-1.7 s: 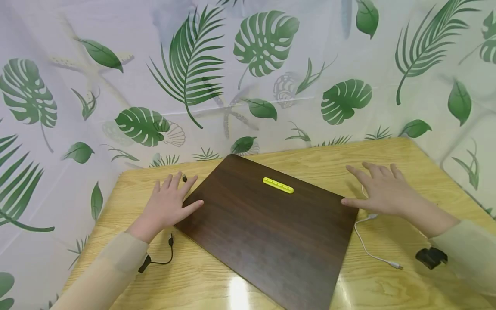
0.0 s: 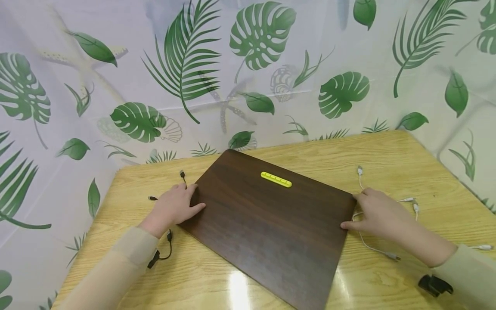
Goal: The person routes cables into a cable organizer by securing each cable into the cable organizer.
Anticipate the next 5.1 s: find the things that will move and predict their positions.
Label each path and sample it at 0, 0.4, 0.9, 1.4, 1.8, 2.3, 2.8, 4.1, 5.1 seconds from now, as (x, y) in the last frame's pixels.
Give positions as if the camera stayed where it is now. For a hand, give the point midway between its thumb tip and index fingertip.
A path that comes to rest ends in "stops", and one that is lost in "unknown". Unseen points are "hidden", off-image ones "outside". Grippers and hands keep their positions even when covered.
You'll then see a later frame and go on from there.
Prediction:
dark wooden board with yellow cable organizer: (265, 220) (265, 220) (264, 220) (262, 215) (262, 212) (262, 207) (265, 205) (267, 203) (269, 201)
left hand: (212, 192) (209, 193) (209, 195) (206, 201) (205, 208) (203, 209) (204, 207) (201, 215) (206, 221)
right hand: (347, 211) (347, 209) (346, 210) (344, 197) (338, 189) (336, 179) (338, 182) (336, 176) (335, 169)

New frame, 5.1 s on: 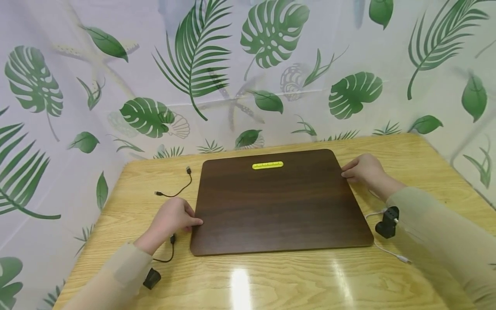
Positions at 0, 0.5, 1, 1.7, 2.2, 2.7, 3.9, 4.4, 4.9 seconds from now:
left hand: (211, 218) (210, 217) (208, 215) (194, 216) (178, 220) (168, 226) (157, 246) (162, 251) (168, 257)
right hand: (342, 171) (342, 171) (343, 170) (307, 170) (281, 180) (259, 188) (217, 221) (202, 234) (195, 235)

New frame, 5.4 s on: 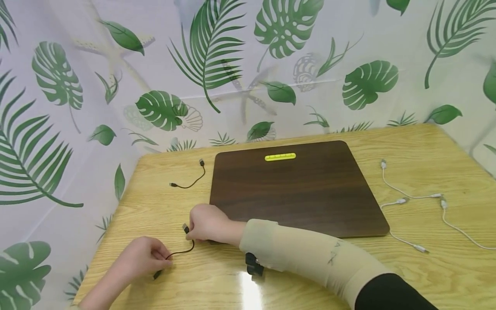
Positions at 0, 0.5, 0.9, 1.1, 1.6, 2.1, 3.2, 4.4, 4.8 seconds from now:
short black USB cable: (184, 251) (184, 252) (184, 250) (185, 248) (187, 241) (193, 235) (217, 209) (237, 196) (240, 191)
left hand: (186, 253) (187, 257) (187, 258) (188, 258) (193, 253) (200, 248) (221, 220) (239, 206) (242, 203)
right hand: (206, 232) (206, 229) (208, 228) (206, 228) (206, 218) (211, 211) (236, 190) (256, 179) (259, 176)

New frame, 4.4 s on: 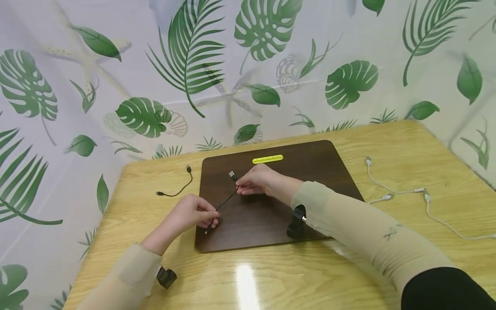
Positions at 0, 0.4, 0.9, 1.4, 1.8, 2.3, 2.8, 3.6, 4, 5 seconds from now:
short black USB cable: (226, 201) (230, 196) (237, 187) (242, 178) (244, 170) (247, 167) stops
left hand: (229, 211) (231, 207) (237, 199) (241, 191) (244, 183) (247, 179) stops
right hand: (244, 183) (248, 179) (254, 173) (259, 166) (263, 160) stops

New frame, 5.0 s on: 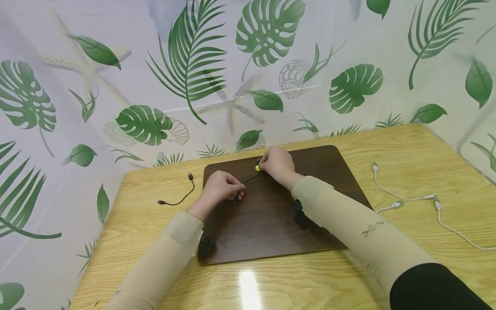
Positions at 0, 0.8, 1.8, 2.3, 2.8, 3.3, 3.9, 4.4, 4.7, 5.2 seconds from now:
short black USB cable: (253, 178) (252, 178) (244, 178) (231, 177) stops
short black USB cable: (184, 199) (184, 199) (184, 199) (184, 199) (184, 199) (184, 199) (184, 199) (174, 200) stops
left hand: (252, 187) (249, 185) (240, 185) (234, 184) (224, 187) (211, 191) (200, 192) (193, 192) (188, 192) (184, 194)
right hand: (268, 165) (267, 166) (265, 166) (256, 167) (246, 170) (233, 174) (222, 180) (214, 184) (212, 183) (207, 186)

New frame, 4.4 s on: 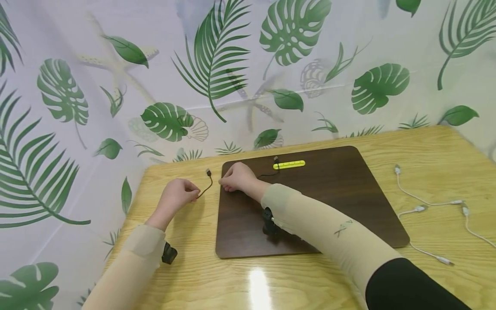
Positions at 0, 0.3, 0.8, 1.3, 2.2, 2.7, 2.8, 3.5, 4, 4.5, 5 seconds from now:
short black USB cable: (202, 193) (199, 194) (198, 193) (196, 193) (202, 196) (203, 194) (204, 192) (207, 189) (208, 188) (217, 186) (226, 183)
left hand: (211, 189) (205, 189) (202, 190) (204, 195) (212, 202) (210, 204) (210, 204) (213, 201) (216, 198) (223, 195) (230, 194)
right hand: (231, 181) (229, 180) (224, 183) (225, 183) (224, 183) (223, 183) (224, 183) (227, 181) (230, 175) (238, 172) (244, 170)

